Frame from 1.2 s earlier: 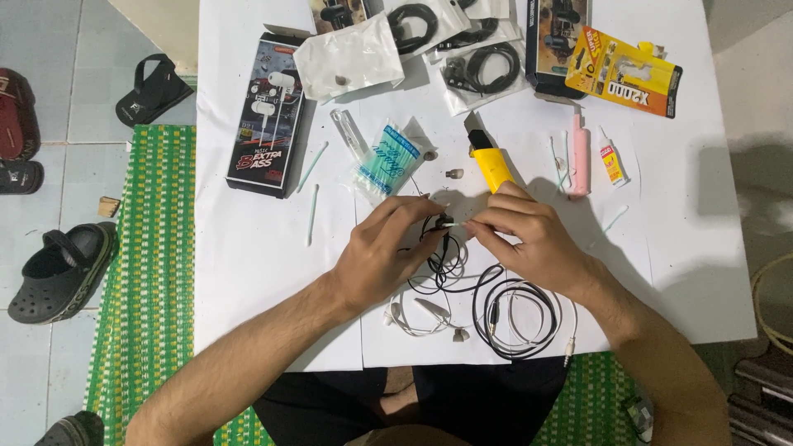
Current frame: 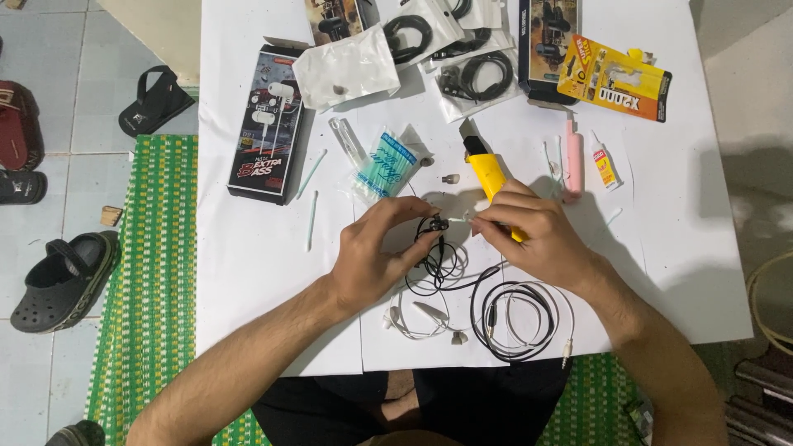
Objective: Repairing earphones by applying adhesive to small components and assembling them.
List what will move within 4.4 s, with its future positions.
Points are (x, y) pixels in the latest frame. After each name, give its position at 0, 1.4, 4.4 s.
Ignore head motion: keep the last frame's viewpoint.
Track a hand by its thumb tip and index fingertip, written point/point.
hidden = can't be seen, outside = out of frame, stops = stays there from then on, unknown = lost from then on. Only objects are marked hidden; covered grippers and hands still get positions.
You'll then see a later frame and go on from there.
black wired earphones: (458, 269) (458, 274) (461, 290)
light green cotton swab: (462, 221) hidden (538, 210)
left hand: (433, 233)/(426, 204) (435, 235)/(439, 213) (447, 254)/(443, 208)
right hand: (477, 219)/(478, 230) (513, 165)/(525, 164) (644, 291)/(624, 192)

